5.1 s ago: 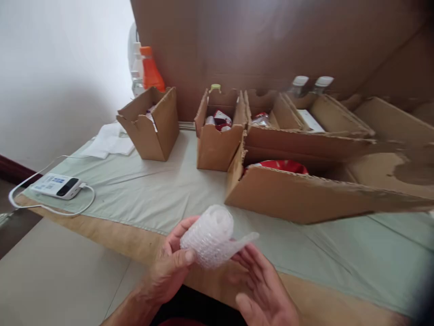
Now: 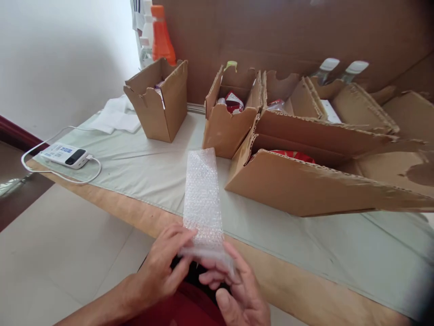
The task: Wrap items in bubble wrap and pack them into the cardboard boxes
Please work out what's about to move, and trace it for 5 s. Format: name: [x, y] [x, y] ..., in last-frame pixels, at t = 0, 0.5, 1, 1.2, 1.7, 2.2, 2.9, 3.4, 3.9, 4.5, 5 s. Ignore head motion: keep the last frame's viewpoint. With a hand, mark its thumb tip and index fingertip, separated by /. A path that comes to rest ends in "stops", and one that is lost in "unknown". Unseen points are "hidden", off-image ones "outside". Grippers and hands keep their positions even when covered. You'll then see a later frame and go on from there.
long bubble wrap strip: [203, 210] [203, 195] [201, 197] [201, 195] [202, 206] [199, 214] [199, 234] [212, 255] hidden [344, 178] [177, 157]
left hand: [183, 252]/[196, 232] [189, 215]/[190, 191] [183, 224]/[191, 218] [185, 214]/[192, 207] [186, 219]/[192, 207] [185, 222]/[190, 208] [197, 240]/[197, 211] [210, 269]/[224, 247] [264, 177]/[279, 148] [254, 180]/[274, 179] [256, 188]/[243, 143]
right hand: [226, 290]/[224, 248] [218, 245]/[205, 230] [219, 229]/[213, 219] [216, 233]/[205, 224] [213, 227]/[208, 215] [212, 235]/[207, 220] [211, 248]/[216, 224] [229, 262]/[230, 236] outside [331, 174]/[359, 185] outside

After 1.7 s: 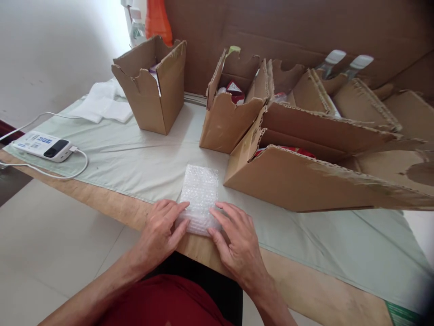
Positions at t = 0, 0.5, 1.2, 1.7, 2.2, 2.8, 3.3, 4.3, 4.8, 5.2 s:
long bubble wrap strip: [199, 202] [196, 209] [197, 230] [210, 250] hidden [351, 177] [177, 151] stops
cardboard box with red snack bags: [311, 168] [311, 168] [311, 168] [311, 168] [311, 168] [323, 175] [330, 175] [243, 199] [197, 177] [188, 147]
left hand: [185, 217]/[191, 205] [184, 220]/[190, 205] [198, 240]/[197, 209] [211, 268]/[224, 245] [276, 176]/[295, 144] [261, 178]/[284, 178] [262, 186]/[251, 138] [185, 177]/[185, 157] [166, 188]/[159, 163] unknown
right hand: [214, 225]/[209, 213] [213, 234]/[208, 218] [213, 248]/[218, 222] [231, 261]/[232, 234] outside [334, 172]/[362, 184] outside [259, 257]/[273, 238] unknown

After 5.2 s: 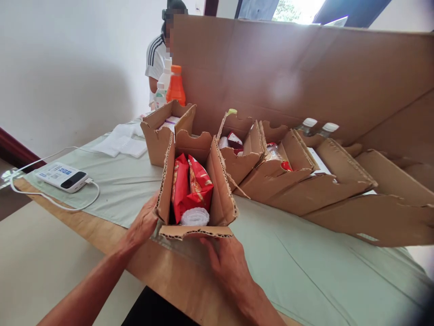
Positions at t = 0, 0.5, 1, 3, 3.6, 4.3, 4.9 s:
cardboard box with red snack bags: [195, 190] [185, 174] [182, 173] [199, 139] stops
cardboard box with white and purple packs: [166, 127] [166, 127] [166, 127] [161, 198] [261, 193] [265, 194] [243, 191]
short bubble wrap sheet: [132, 148] [132, 148] [132, 148] [132, 148] [132, 148] [148, 152] outside
right hand: [209, 235]/[205, 220] [194, 216]/[200, 219] [193, 217]/[195, 224] [194, 261]/[206, 224] [260, 229]/[262, 227] [256, 226]/[262, 229] [248, 303]/[254, 268]

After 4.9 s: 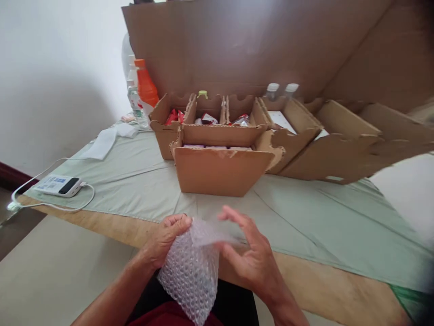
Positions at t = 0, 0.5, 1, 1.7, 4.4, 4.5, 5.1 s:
short bubble wrap sheet: [195, 263] [216, 221] [221, 221] [215, 224] hidden [144, 114] [144, 114]
left hand: [188, 217]/[187, 230] [181, 215]/[179, 195] [195, 222]/[204, 221] [181, 219]/[177, 212] unknown
right hand: [222, 238]/[225, 213] [261, 220]/[263, 213] [209, 224]/[202, 212] [249, 225]/[251, 221] unknown

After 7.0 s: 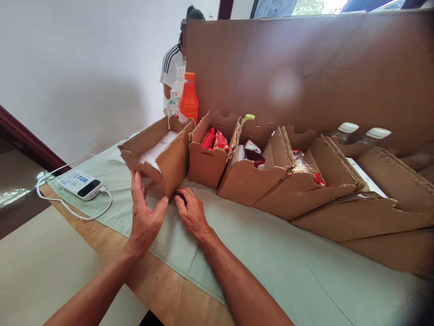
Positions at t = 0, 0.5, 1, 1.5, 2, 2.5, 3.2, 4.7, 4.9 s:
cardboard box with white and purple packs: [157, 156] [177, 145] stops
left hand: [166, 196]/[139, 170] [180, 188]/[180, 177] [184, 189]/[181, 173] [185, 189]/[184, 175] [184, 188]/[183, 173] [181, 197]/[181, 185] [192, 251]/[191, 230] [253, 273]/[253, 249] [253, 273]/[253, 250]
right hand: [178, 196]/[173, 191] [185, 192]/[178, 196] [184, 193]/[180, 199] [184, 193]/[178, 199] [182, 194]/[175, 193] [161, 235]/[163, 218] [307, 286]/[300, 260] outside outside

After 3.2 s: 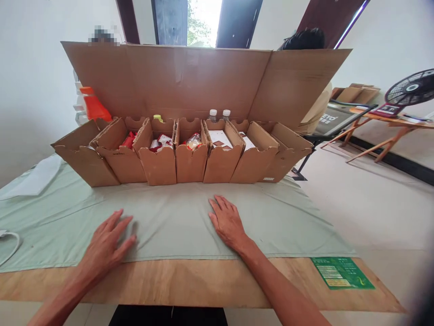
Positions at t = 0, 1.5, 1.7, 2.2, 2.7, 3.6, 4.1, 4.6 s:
cardboard box with assorted snacks: [288, 152] [288, 152] [288, 152] [292, 160] [342, 213] [295, 221] [317, 218] [317, 218]
small bubble wrap roll: hidden hidden hidden hidden hidden [291, 242] [289, 244] [302, 267]
left hand: [130, 233]/[131, 219] [182, 223]/[183, 209] [182, 223]/[183, 209] [181, 223]/[182, 209] [181, 223]/[181, 209] [254, 269]/[251, 226] [239, 278]/[245, 245] [252, 289]/[227, 217]
right hand: [213, 211]/[210, 200] [204, 270]/[197, 251] [257, 230]/[246, 223] [301, 168]/[291, 167] [388, 196]/[360, 188] [363, 209]/[337, 206] [299, 233]/[301, 238] [350, 283]/[348, 304]

